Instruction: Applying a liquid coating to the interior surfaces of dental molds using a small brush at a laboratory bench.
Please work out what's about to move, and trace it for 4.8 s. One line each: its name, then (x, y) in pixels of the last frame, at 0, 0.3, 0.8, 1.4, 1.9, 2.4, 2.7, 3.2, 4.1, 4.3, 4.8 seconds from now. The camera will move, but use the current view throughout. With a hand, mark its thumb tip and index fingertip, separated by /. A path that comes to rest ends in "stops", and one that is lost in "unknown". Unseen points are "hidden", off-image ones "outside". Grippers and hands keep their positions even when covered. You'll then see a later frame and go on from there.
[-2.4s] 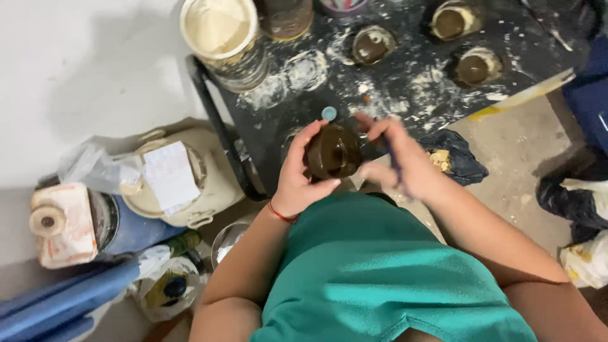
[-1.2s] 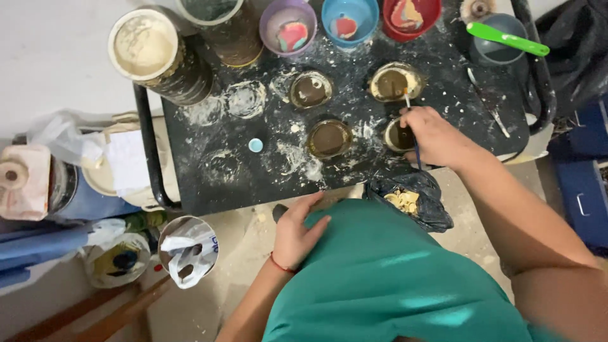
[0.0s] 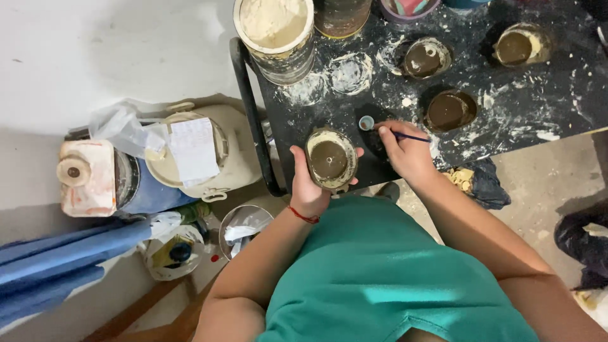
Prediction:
small blue-handled brush: (399, 134) (399, 132) (421, 144) (381, 196) (389, 213) (395, 138) (402, 139) (379, 198) (394, 189) (381, 208) (390, 222)
brass dental mold with plaster-lined rim: (331, 160) (334, 163) (336, 164) (341, 174) (343, 173) (332, 170) (331, 171) (338, 172) stops
left hand: (291, 140)/(351, 142) (302, 141)/(350, 145) (307, 140)/(354, 152) (321, 154)/(345, 151) (320, 151)/(340, 150) (308, 146)/(336, 160) (308, 147)/(331, 160) (318, 156)/(340, 149) (319, 156)/(345, 148) (319, 155)/(341, 149) (317, 154)/(342, 154)
right hand: (381, 128)/(378, 127) (383, 124)/(378, 125) (407, 132)/(395, 137) (353, 194)/(349, 196) (360, 203)/(358, 205) (380, 131)/(377, 128) (389, 130)/(382, 127) (356, 185)/(348, 180) (378, 183)/(371, 182) (362, 205)/(354, 209) (364, 209)/(357, 207)

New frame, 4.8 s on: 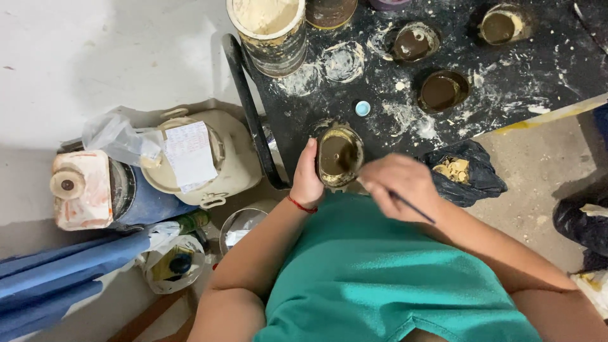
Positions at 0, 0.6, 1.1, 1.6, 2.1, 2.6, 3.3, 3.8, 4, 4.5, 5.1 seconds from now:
small blue-handled brush: (393, 195) (391, 115) (379, 171) (379, 176) (426, 132) (392, 116) (388, 153) (395, 147) (398, 139) (375, 146) (401, 106)
brass dental mold with plaster-lined rim: (339, 156) (324, 148) (332, 153) (336, 159) (339, 155) (332, 142) (335, 141) (334, 145) (336, 146) (347, 159) (329, 149)
left hand: (315, 139)/(340, 137) (297, 138)/(315, 134) (319, 141)/(326, 126) (325, 145)/(347, 130) (322, 135)/(341, 130) (331, 158)/(313, 113) (346, 171)/(321, 116) (350, 164)/(325, 121) (351, 164)/(327, 128) (363, 172)/(320, 112) (315, 157)/(321, 128)
right hand: (367, 185)/(359, 184) (376, 110)/(372, 109) (344, 178)/(343, 179) (349, 180)/(343, 182) (394, 137)/(384, 144) (377, 113)/(373, 109) (364, 147)/(363, 150) (375, 142)/(370, 145) (380, 133)/(375, 134) (351, 193)/(361, 148) (381, 104)/(378, 98)

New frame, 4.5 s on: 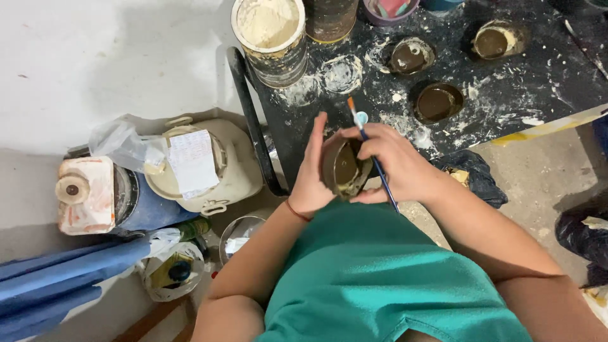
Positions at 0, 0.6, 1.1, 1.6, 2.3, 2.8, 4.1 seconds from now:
small blue-handled brush: (372, 154) (399, 117) (394, 116) (388, 150) (392, 173) (389, 171) (356, 169)
brass dental mold with plaster-lined rim: (346, 166) (328, 157) (334, 159) (336, 158) (337, 156) (338, 156) (333, 179)
left hand: (362, 180)/(320, 121) (315, 165)/(322, 137) (319, 164)/(324, 143) (336, 167)/(331, 135) (340, 176)/(326, 128) (344, 183)/(327, 126) (320, 166)/(342, 157)
right hand: (349, 199)/(358, 155) (379, 115)/(377, 109) (380, 117)/(377, 115) (364, 146)/(359, 147) (370, 168)/(369, 175) (363, 164)/(361, 167) (338, 200)/(337, 173)

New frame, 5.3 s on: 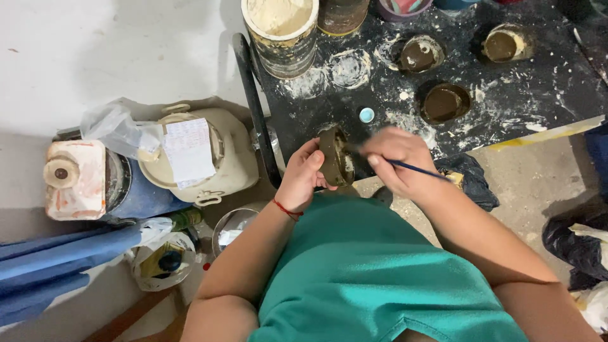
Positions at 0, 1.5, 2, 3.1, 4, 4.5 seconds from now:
small blue-handled brush: (395, 162) (455, 157) (498, 116) (436, 66) (396, 125) (395, 121)
brass dental mold with plaster-lined rim: (336, 157) (363, 144) (468, 110) (523, 96) stops
brass dental mold with white plaster spots: (421, 54) (421, 54) (421, 54) (414, 72) (330, 160) (331, 161)
left hand: (322, 151)/(333, 141) (368, 170)/(354, 115) (462, 156)/(445, 88) (397, 167)/(385, 142) (293, 136)/(347, 146) (295, 133)/(354, 147)
right hand: (368, 154)/(361, 158) (431, 144)/(412, 147) (458, 146)/(487, 101) (418, 101)/(428, 62) (380, 122)/(379, 119) (381, 112)/(378, 115)

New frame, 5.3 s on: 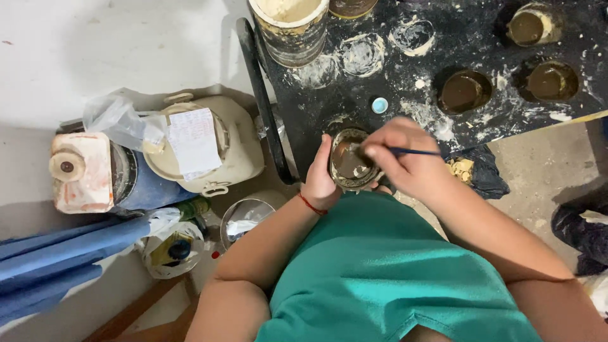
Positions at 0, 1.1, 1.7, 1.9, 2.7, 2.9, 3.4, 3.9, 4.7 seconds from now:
small blue-handled brush: (393, 150) (417, 115) (427, 115) (395, 166) (405, 154) (399, 167) (408, 165) (430, 121) (398, 164)
left hand: (325, 135)/(369, 144) (329, 142)/(355, 142) (328, 136)/(357, 141) (333, 142)/(345, 131) (338, 136)/(350, 124) (332, 140)/(349, 129) (327, 140)/(348, 130) (325, 142)/(341, 128) (332, 143)/(350, 131)
right hand: (366, 150)/(364, 150) (401, 114)/(397, 110) (414, 110)/(406, 104) (368, 163)/(359, 159) (380, 149)/(381, 152) (372, 168)/(374, 177) (383, 158)/(378, 158) (414, 112)/(404, 111) (379, 163)/(377, 167)

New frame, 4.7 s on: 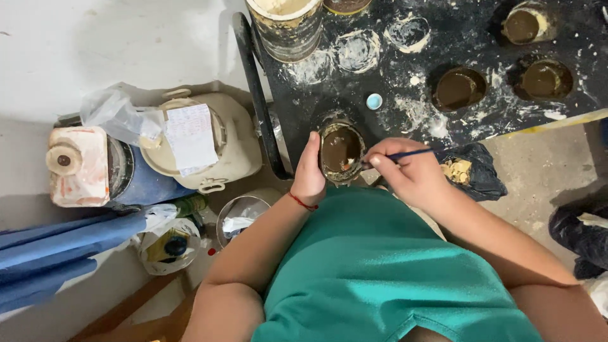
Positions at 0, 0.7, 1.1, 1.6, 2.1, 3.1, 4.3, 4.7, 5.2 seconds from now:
small blue-handled brush: (389, 158) (398, 159) (391, 185) (409, 106) (389, 162) (403, 107) (405, 149) (433, 157) (401, 141)
brass dental mold with white plaster spots: (341, 151) (343, 155) (344, 155) (339, 153) (346, 154) (345, 141) (349, 140) (345, 142) (366, 143)
left hand: (325, 136)/(344, 126) (324, 140)/(350, 130) (318, 136)/(338, 130) (314, 131)/(343, 141) (324, 135)/(350, 132) (329, 146)/(327, 112) (356, 173)/(334, 116) (355, 170)/(333, 116) (357, 176)/(339, 112)
right hand: (370, 157)/(368, 160) (369, 151)/(366, 151) (357, 182)/(350, 181) (393, 103)/(390, 100) (363, 167)/(368, 173) (387, 103)/(386, 98) (382, 146)/(384, 152) (407, 147)/(390, 141) (368, 172)/(390, 137)

